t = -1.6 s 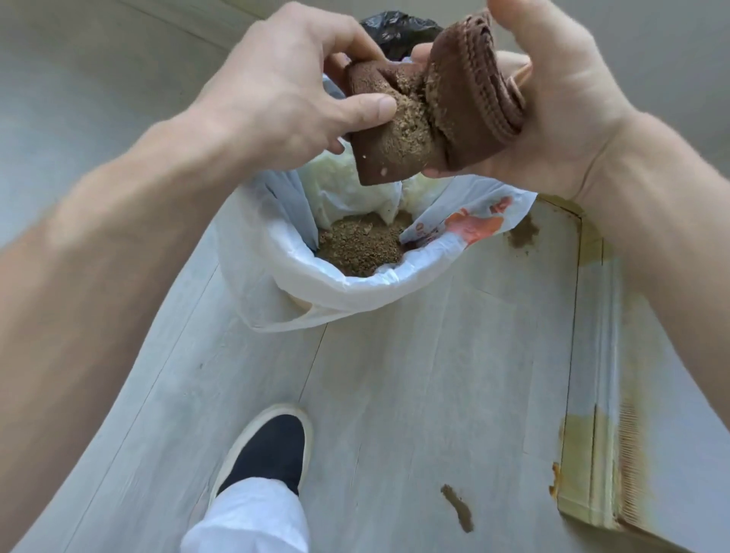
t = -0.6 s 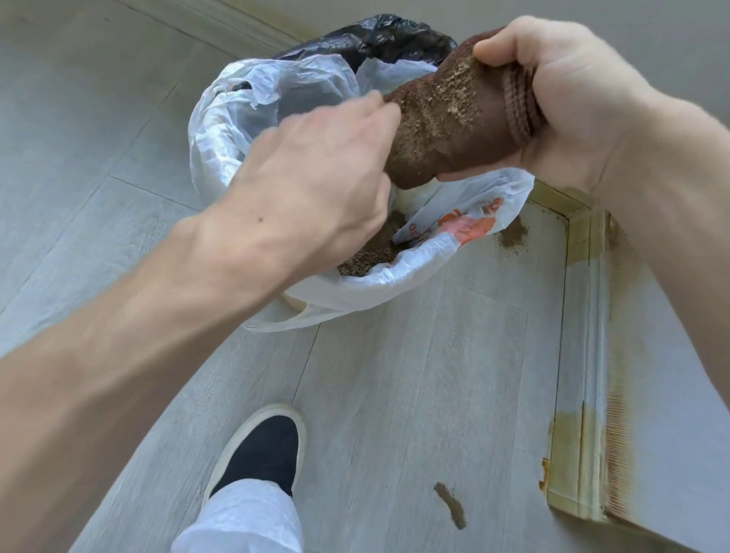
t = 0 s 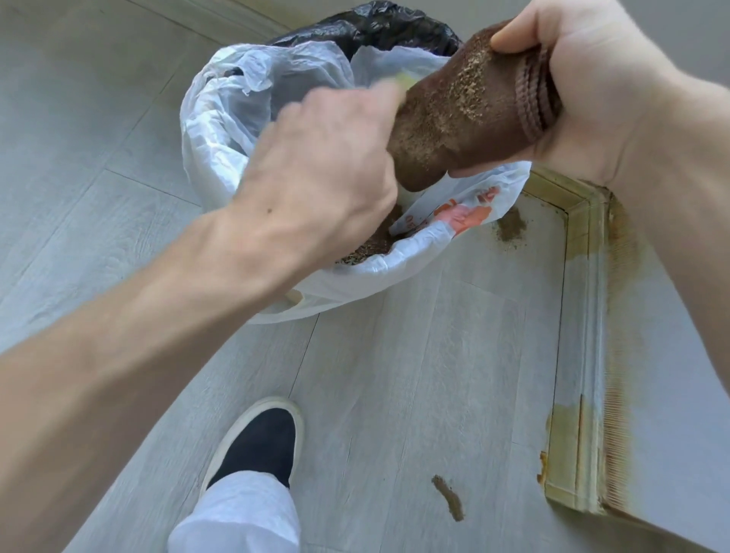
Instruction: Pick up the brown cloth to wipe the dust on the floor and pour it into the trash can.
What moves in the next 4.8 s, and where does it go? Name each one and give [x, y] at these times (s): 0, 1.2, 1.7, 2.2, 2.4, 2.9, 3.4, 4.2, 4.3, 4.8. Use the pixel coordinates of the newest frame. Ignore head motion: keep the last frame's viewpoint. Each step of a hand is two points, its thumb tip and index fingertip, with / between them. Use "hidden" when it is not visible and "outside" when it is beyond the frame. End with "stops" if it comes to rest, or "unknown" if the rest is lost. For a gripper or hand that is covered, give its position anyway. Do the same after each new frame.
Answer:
brown cloth: [470, 108] [470, 117] [480, 117] [491, 117] [496, 117] [501, 117] [557, 128] [497, 367] [489, 373] [487, 395]
left hand: [357, 140]/[384, 91] [374, 129]/[417, 54] unknown

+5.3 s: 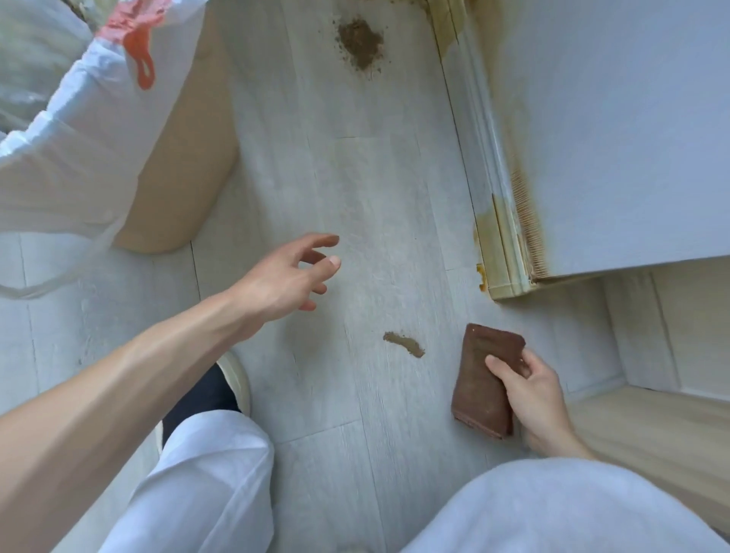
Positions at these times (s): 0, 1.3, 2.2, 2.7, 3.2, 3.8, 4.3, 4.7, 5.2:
brown cloth: [485, 379] [377, 309] [396, 331] [390, 329] [382, 318] [413, 290] outside outside outside
left hand: [337, 253]/[340, 234] [305, 264]/[317, 252] [298, 263]/[308, 251] [300, 266]/[307, 252] [305, 263]/[310, 251] [297, 251]/[306, 220] outside outside outside
right hand: [490, 361]/[491, 352] [395, 314]/[379, 309] [401, 324]/[413, 297] [396, 359]/[375, 305] [398, 325]/[383, 306] [417, 285]/[427, 269] outside outside outside

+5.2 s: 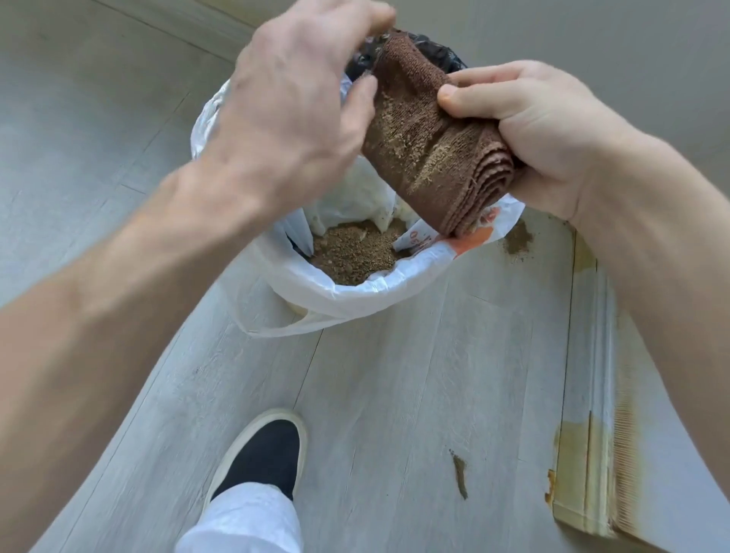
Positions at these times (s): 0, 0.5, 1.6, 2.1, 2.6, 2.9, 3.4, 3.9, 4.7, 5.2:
brown cloth: [433, 139] [442, 137] [467, 148] [482, 148] [481, 160] [501, 145] [565, 153] [535, 515] [497, 488] [460, 373]
left hand: [371, 73]/[390, 5] [407, 225]/[411, 197] [374, 184]/[423, 163] [400, 146]/[445, 109] [391, 126]/[433, 71] [430, 172]/[506, 153] [534, 176]/[565, 73] [504, 394]/[515, 344] [423, 398]/[424, 366] [407, 401]/[410, 369]
right hand: [442, 109]/[419, 108] [453, 103]/[432, 111] [485, 114]/[467, 117] [510, 118]/[513, 132] [511, 120]/[495, 136] [538, 108]/[519, 111] [609, 105]/[576, 108] [555, 498]/[554, 481] [511, 476]/[529, 468] [479, 395]/[462, 373]

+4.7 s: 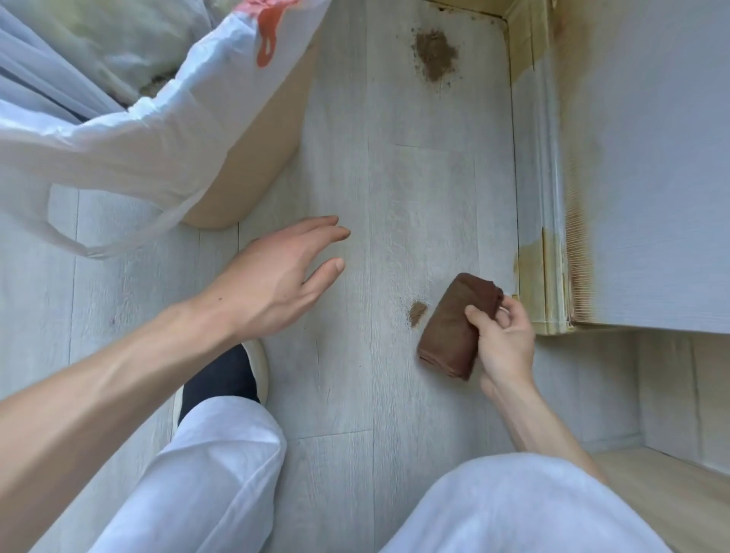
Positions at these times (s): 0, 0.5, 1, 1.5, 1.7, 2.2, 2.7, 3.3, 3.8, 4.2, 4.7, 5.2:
brown cloth: [459, 325] [400, 231] [453, 226] [399, 264] [439, 258] [384, 269] [402, 268] [442, 300] [435, 320] [411, 321] [418, 328] [334, 330]
left hand: [340, 262]/[343, 232] [323, 271]/[328, 240] [330, 268]/[335, 238] [311, 273]/[321, 243] [318, 263]/[329, 236] [315, 262]/[323, 235] [318, 275]/[328, 247] [325, 277]/[334, 253] [327, 280]/[334, 257] [328, 275]/[334, 252] [337, 269]/[345, 244] [317, 273]/[325, 249]
right hand: [469, 311]/[485, 298] [424, 247]/[402, 231] [465, 214]/[444, 198] [418, 260]/[398, 256] [446, 237]/[425, 234] [405, 262]/[385, 265] [422, 264]/[403, 262] [450, 287]/[434, 272] [432, 306]/[435, 281] [404, 349]/[403, 289] [425, 356]/[411, 334] [343, 335]/[335, 327]

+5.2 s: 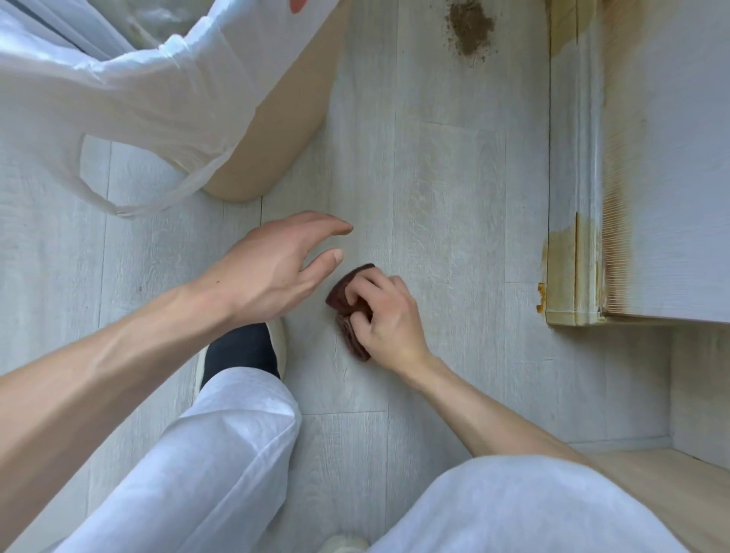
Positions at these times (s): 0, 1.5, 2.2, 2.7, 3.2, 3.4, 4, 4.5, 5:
brown cloth: [354, 308] outside outside outside [425, 137] [407, 165] [375, 208] [362, 211] [378, 210]
left hand: [340, 245]/[349, 223] outside outside outside [374, 81]/[420, 46] [323, 133]/[359, 115] [388, 245]/[390, 134] [355, 194]/[365, 193] [358, 243]/[356, 230]
right hand: [363, 313]/[355, 305] outside outside outside [453, 121]/[445, 111] [478, 150]/[468, 113] [412, 203]/[400, 182] [427, 213]/[400, 200] [419, 248]/[392, 234]

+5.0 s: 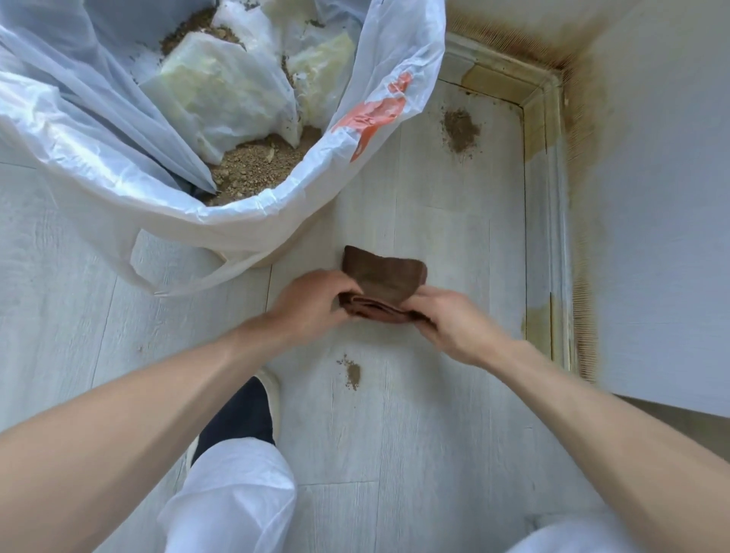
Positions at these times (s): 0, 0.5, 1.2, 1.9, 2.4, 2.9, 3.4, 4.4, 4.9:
brown cloth: [382, 285] [395, 274] [393, 270] [391, 265] [388, 268] [385, 285] [385, 286] [411, 304] [492, 362]
left hand: [362, 315]/[361, 302] [369, 255]/[355, 264] [368, 253]/[357, 250] [363, 244]/[348, 251] [363, 252]/[345, 244] [359, 301]/[356, 277] [357, 271]/[342, 279] [393, 311]/[409, 292] [380, 311]/[393, 304]
right hand: [417, 322]/[393, 308] [421, 266]/[426, 248] [417, 279]/[429, 257] [418, 274]/[431, 253] [422, 265]/[431, 263] [416, 298]/[415, 292] [412, 284]/[421, 300] [442, 281]/[422, 321] [495, 356]/[488, 343]

